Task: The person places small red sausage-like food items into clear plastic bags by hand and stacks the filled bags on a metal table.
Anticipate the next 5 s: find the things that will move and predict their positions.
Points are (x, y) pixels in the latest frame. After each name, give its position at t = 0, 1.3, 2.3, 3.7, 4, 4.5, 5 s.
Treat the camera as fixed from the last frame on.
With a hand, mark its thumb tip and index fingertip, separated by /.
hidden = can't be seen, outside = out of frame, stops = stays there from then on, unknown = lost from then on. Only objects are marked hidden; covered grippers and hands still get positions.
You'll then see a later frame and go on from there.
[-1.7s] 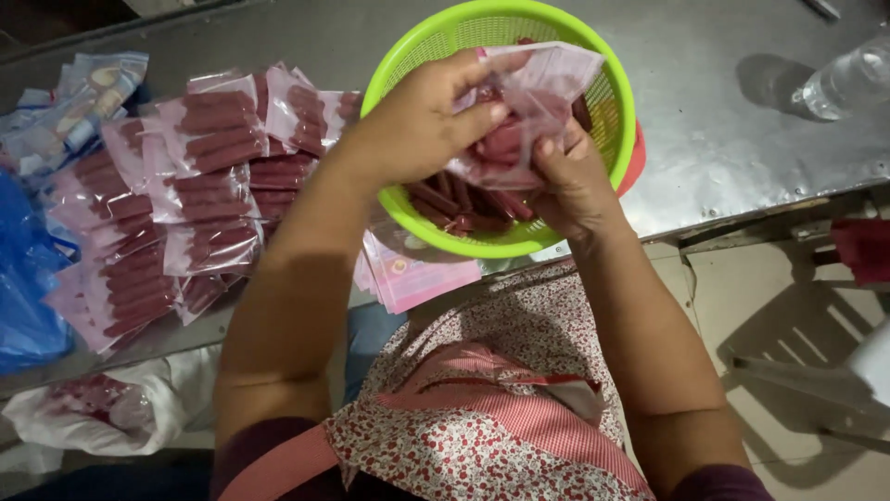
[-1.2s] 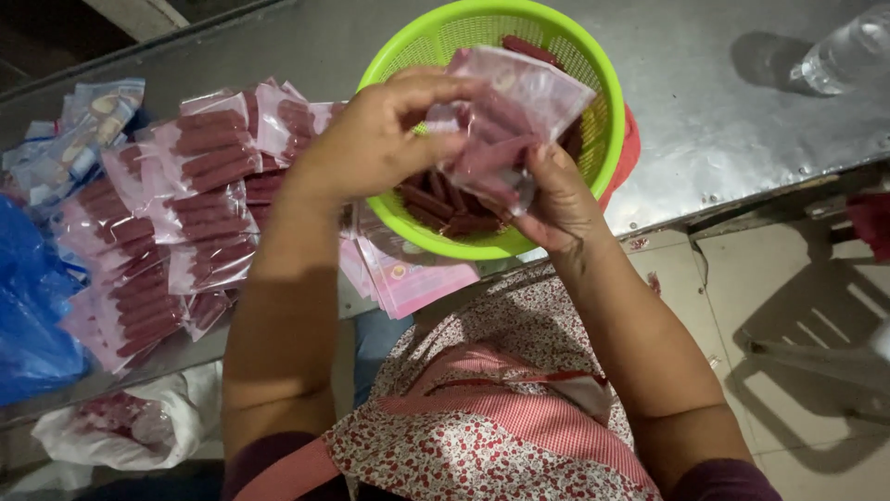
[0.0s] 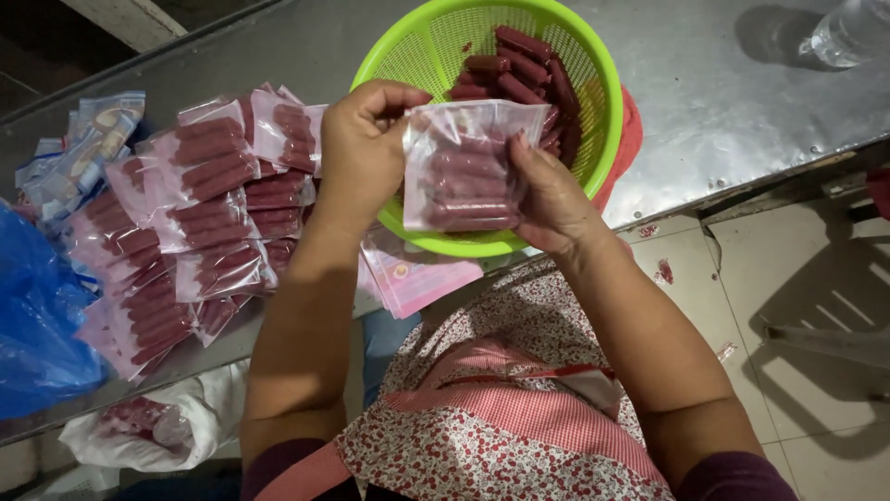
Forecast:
pink and clear plastic bag of sausages: (470, 164) (444, 167) (291, 268) stops
pink and clear plastic bag: hidden hidden (395, 250) (409, 254) (395, 250) (387, 250) (424, 282)
left hand: (421, 114)/(426, 100) (420, 147)/(418, 145) (271, 267)/(248, 250) (381, 282)/(376, 271) (379, 281)/(376, 269) (399, 274)/(361, 246) (370, 276)/(360, 267)
right hand: (515, 138)/(477, 140) (481, 141)/(455, 116) (415, 292)/(401, 282) (453, 270)/(450, 269) (429, 288)/(425, 275) (397, 296)/(414, 291) (421, 291)/(435, 285)

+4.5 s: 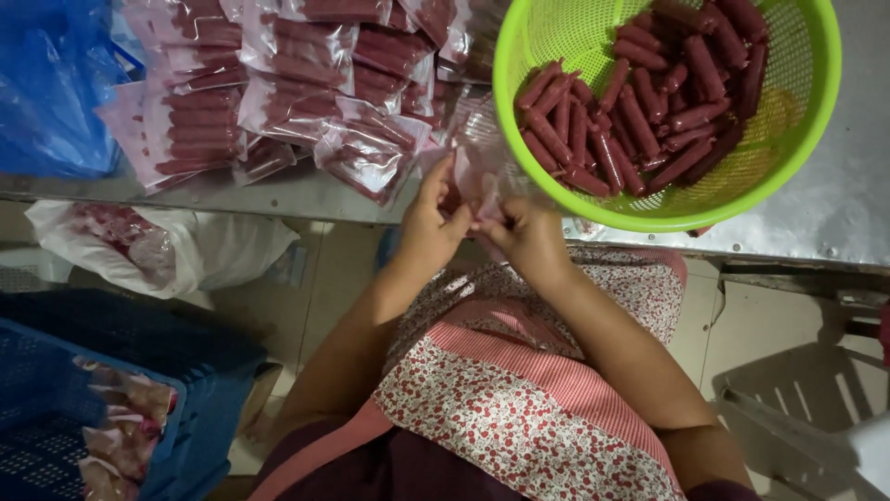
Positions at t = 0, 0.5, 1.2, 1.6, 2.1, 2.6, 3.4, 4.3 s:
pink and clear plastic bag: (481, 174) (527, 227) (588, 167) (750, 92) (711, 97) (701, 99) (681, 112) (718, 111)
handful of red sausages: hidden hidden hidden hidden (600, 95) (609, 78) (625, 43) (661, 118)
left hand: (481, 205)/(455, 158) (465, 194)/(459, 181) (615, 242)/(593, 209) (686, 86)/(711, 58) (627, 137)/(605, 76) (619, 91)/(625, 34) (635, 27)/(653, 1) (696, 110)/(717, 89)
right hand: (470, 226)/(487, 228) (521, 235)/(538, 234) (582, 224)/(592, 205) (812, 90)/(826, 70) (760, 86)/(763, 69) (746, 89)/(749, 75) (723, 100)/(728, 76) (722, 92)/(713, 79)

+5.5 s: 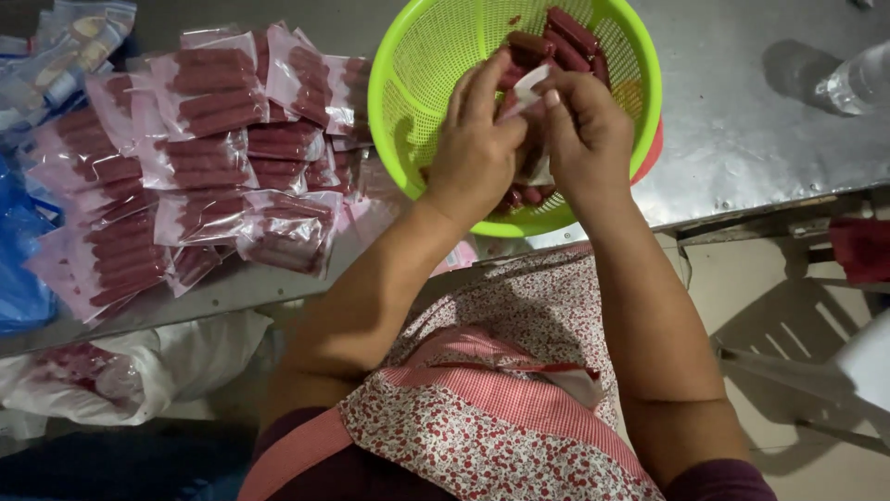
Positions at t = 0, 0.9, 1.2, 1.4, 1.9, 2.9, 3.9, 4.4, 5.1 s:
pink and clear plastic bag: (530, 132) (512, 136) (499, 140) (476, 153) (450, 130) (316, 81) stops
pink and clear plastic bag: hidden hidden hidden hidden (408, 237) (408, 237) (407, 234) (451, 269) (522, 286)
handful of red sausages: (526, 146) (515, 139) (504, 146) (480, 155) (450, 143) (321, 86) hidden hidden hidden
left hand: (528, 121)/(515, 130) (488, 113)/(533, 78) (463, 123)/(488, 70) (466, 105)/(475, 81) (444, 125)/(379, 60) (288, 71)/(278, 44) (364, 243)/(338, 180) (417, 242)/(420, 191) (507, 306)/(502, 302)
right hand: (553, 98)/(543, 93) (521, 164)/(502, 122) (546, 137)/(490, 100) (475, 181)/(468, 132) (501, 120)/(449, 108) (437, 277)/(402, 257) (424, 242)/(427, 207) (450, 283)/(465, 286) (526, 278)/(533, 286)

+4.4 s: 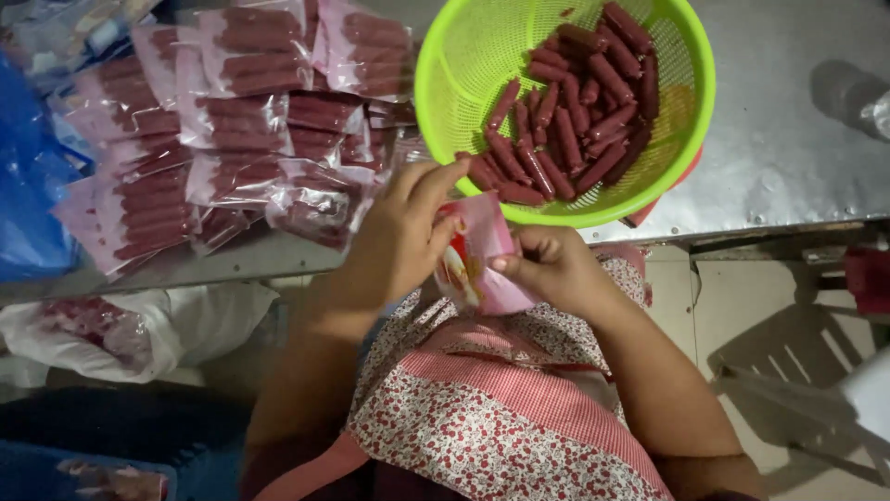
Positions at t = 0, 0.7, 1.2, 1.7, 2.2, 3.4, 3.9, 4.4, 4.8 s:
pink and clear plastic bag: (480, 255) (544, 280) (586, 280) (610, 291) (640, 291) (549, 86) (552, 92) (543, 137) (548, 140)
handful of red sausages: hidden hidden hidden (529, 165) (542, 156) (498, 162) (491, 160) (537, 86) (543, 62)
left hand: (455, 221)/(467, 169) (535, 297)/(530, 292) (542, 173)/(564, 156) (507, 175)/(546, 162) (525, 150)/(560, 153) (524, 176)/(523, 165) (542, 137)/(531, 127) (559, 32)/(545, 29) (583, 26)/(564, 35)
right hand: (485, 266)/(499, 271) (554, 271)/(559, 281) (624, 270)/(630, 264) (648, 282)/(654, 278) (683, 291)/(691, 284) (566, 81)/(560, 54) (559, 91)/(549, 79) (565, 85)/(548, 85) (565, 81)/(549, 97)

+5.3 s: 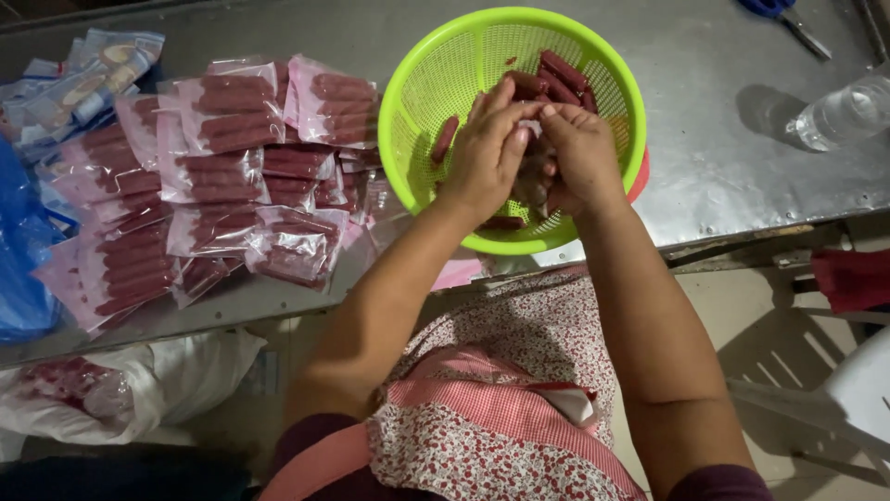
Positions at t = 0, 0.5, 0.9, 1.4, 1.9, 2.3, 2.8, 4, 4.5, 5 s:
pink and clear plastic bag: (531, 164) (528, 142) (518, 130) (504, 151) (503, 160) (489, 174) (458, 172) (340, 209) (352, 196) (342, 194)
handful of red sausages: (531, 174) (522, 165) (508, 150) (509, 156) (508, 166) (497, 185) (460, 177) (341, 212) (353, 200) hidden
left hand: (524, 128)/(538, 103) (503, 158)/(518, 117) (459, 139)/(474, 91) (475, 130)/(495, 93) (470, 128)/(485, 63) (456, 106)/(464, 83) (455, 124)/(436, 107) (308, 184)/(307, 184) (328, 174)/(319, 158) (335, 235)/(334, 226)
right hand: (543, 107)/(535, 119) (578, 111)/(578, 88) (531, 150)/(524, 125) (518, 180)/(505, 153) (518, 168)/(511, 142) (524, 161)/(484, 151) (504, 150)/(447, 146) (439, 283)/(432, 279) (467, 292)/(427, 267) (418, 275)/(429, 267)

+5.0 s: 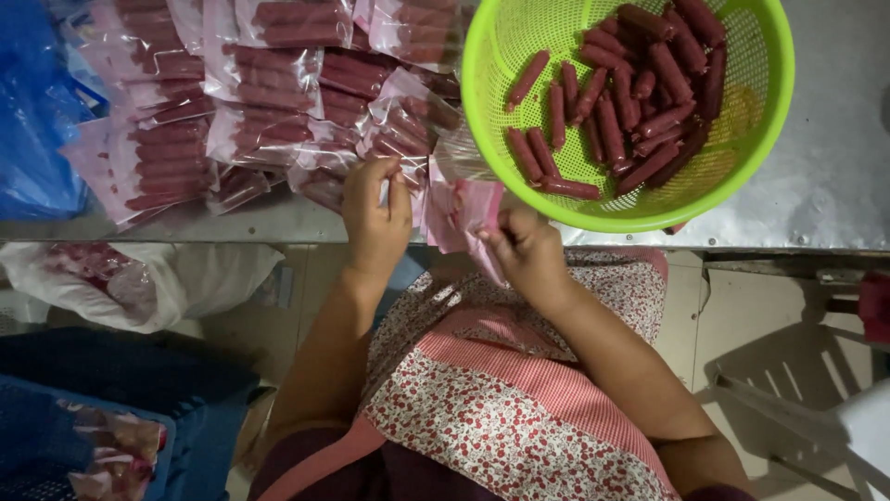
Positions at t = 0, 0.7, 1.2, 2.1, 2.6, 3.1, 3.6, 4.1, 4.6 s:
pink and clear plastic bag: (470, 220) (509, 235) (617, 284) (673, 307) (732, 306) (728, 71) (663, 78) (628, 112) (630, 119)
handful of red sausages: hidden hidden hidden (601, 94) (595, 108) (637, 139) (582, 130) (600, 122) (616, 133)
left hand: (395, 173)/(397, 163) (494, 239)/(495, 231) (594, 279)/(591, 273) (593, 125)/(618, 72) (614, 100)/(626, 68) (644, 145)/(700, 95) (616, 107)/(633, 91) (598, 136)/(605, 85) (591, 125)/(622, 82)
right hand: (474, 232)/(486, 225) (532, 248)/(534, 256) (653, 288)/(667, 278) (693, 301)/(694, 292) (780, 294)/(777, 289) (745, 72)/(732, 66) (654, 84)/(652, 65) (645, 95)/(638, 86) (640, 110)/(636, 95)

